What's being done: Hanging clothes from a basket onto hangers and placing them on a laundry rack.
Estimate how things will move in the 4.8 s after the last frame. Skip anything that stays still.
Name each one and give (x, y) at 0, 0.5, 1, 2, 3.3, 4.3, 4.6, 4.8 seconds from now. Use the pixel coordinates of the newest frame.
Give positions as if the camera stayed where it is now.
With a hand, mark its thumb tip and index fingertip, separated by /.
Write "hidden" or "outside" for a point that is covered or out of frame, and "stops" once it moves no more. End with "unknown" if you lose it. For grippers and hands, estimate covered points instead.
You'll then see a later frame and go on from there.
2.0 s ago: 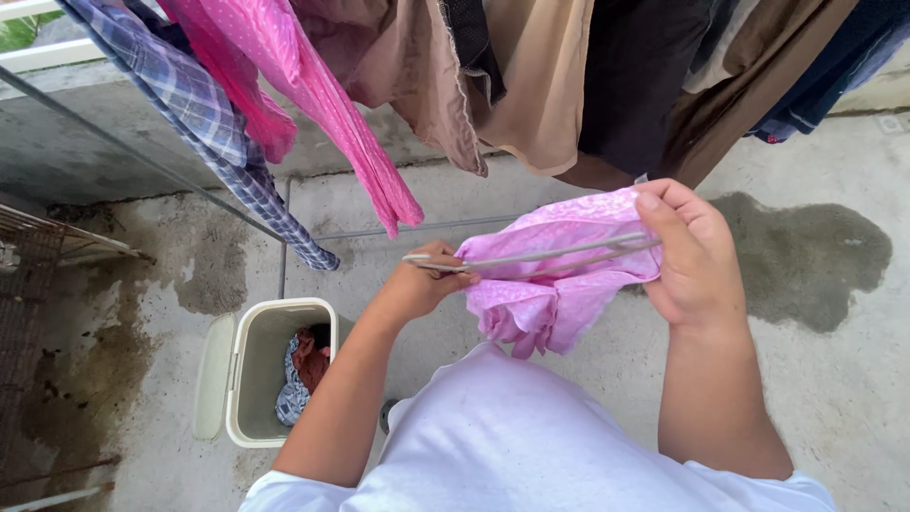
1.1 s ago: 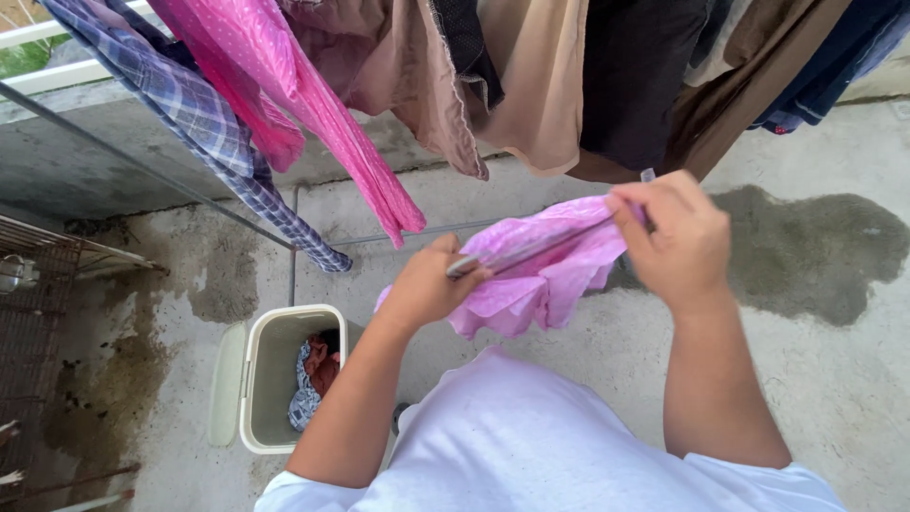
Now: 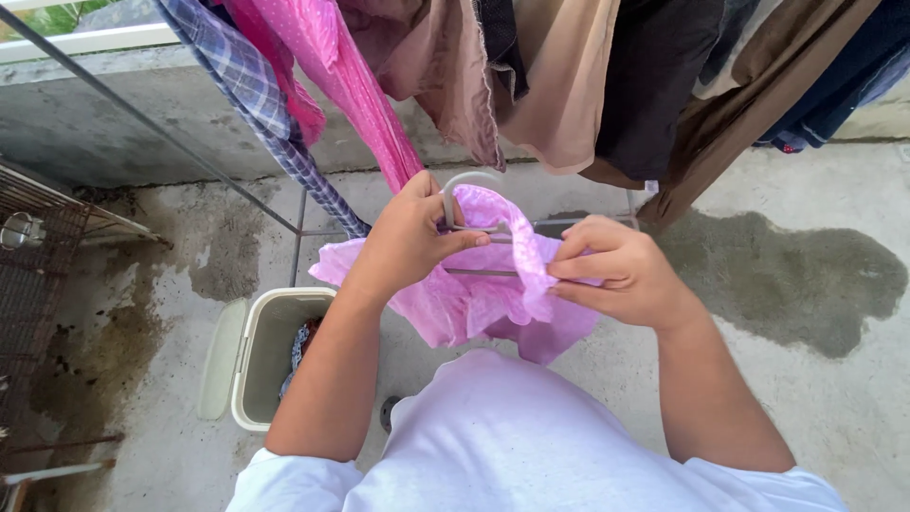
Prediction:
light pink child's top: (476, 292) (500, 266) (485, 250) (524, 252) (480, 263) (205, 313) (206, 247) (239, 165)
grey plastic hanger: (491, 242) (509, 226) (586, 212) (560, 195) (502, 219) (212, 277) (206, 183) (221, 80)
bright pink polka-dot pants on hanger: (327, 71) (327, 71) (327, 71) (327, 71) (327, 71) (327, 71) (327, 71) (317, 6)
left hand: (484, 246)/(452, 229) (486, 246)/(463, 168) (346, 217)/(351, 215) (456, 229)/(442, 243) (319, 282)/(308, 247) (238, 289)/(249, 291) (221, 234)/(244, 235) (244, 147)/(266, 153)
right hand: (552, 297)/(553, 276) (530, 232)/(528, 204) (606, 218)/(612, 200) (577, 199)/(588, 186) (519, 226)/(520, 207) (292, 199)/(281, 187) outside outside

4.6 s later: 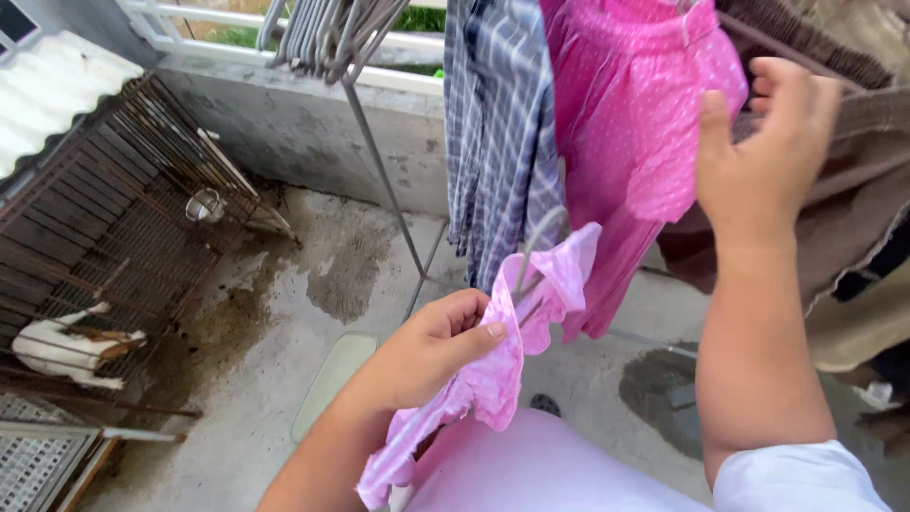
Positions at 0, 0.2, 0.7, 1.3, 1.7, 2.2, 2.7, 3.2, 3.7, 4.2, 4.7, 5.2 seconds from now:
light pink child's top: (491, 348) (557, 282) (730, 128) (660, 142) (681, 106) (688, 62) outside outside (613, 37) (590, 46) (585, 20) (585, 20)
grey plastic hanger: (523, 292) (575, 197) (738, 46) (634, 55) outside outside outside outside outside outside outside hidden
bright pink polka-dot pants on hanger: (626, 142) (628, 117) (743, 78) (779, 68) (775, 55) (774, 16) (734, 21) (733, 18) (733, 18) (666, 86) (673, 100) (673, 100)
blue plaid garment on hanger: (498, 128) (498, 128) (498, 128) (498, 128) (498, 128) (498, 128) (518, 109) outside (493, 19) stops
left hand: (503, 336)/(510, 336) (555, 258)/(559, 261) (671, 131)/(668, 94) (629, 155)/(585, 113) outside outside (505, 30)/(490, 42) (567, 5)/outside (544, 53)/outside (558, 100)/(539, 10) (589, 132)/(554, 47) (456, 342)/(449, 329)
right hand: (711, 110)/(752, 76) (684, 52)/(719, 39) (831, 6)/(835, 17) (879, 29)/(888, 21) (801, 53)/(803, 35) (739, 75)/(758, 32) (664, 101)/(725, 25) (721, 102)/(772, 46) (684, 92)/(717, 59) (710, 104)/(716, 103) (702, 161)/(775, 126) (518, 339)/(509, 327)

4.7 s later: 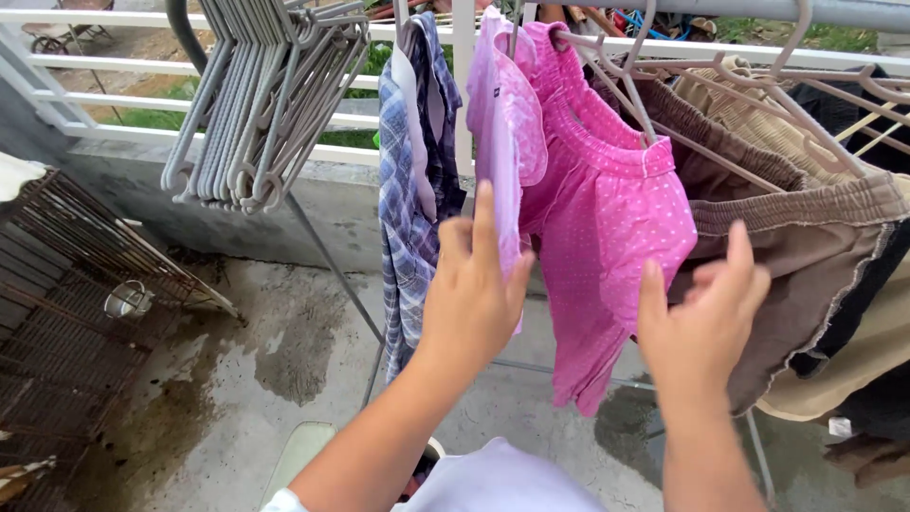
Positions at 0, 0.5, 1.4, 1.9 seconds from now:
left hand: (526, 262)/(480, 192) (421, 447)/(415, 430) outside outside
right hand: (639, 272)/(699, 241) (486, 437)/(476, 422) (469, 466)/(476, 466) (417, 509)/(419, 505)

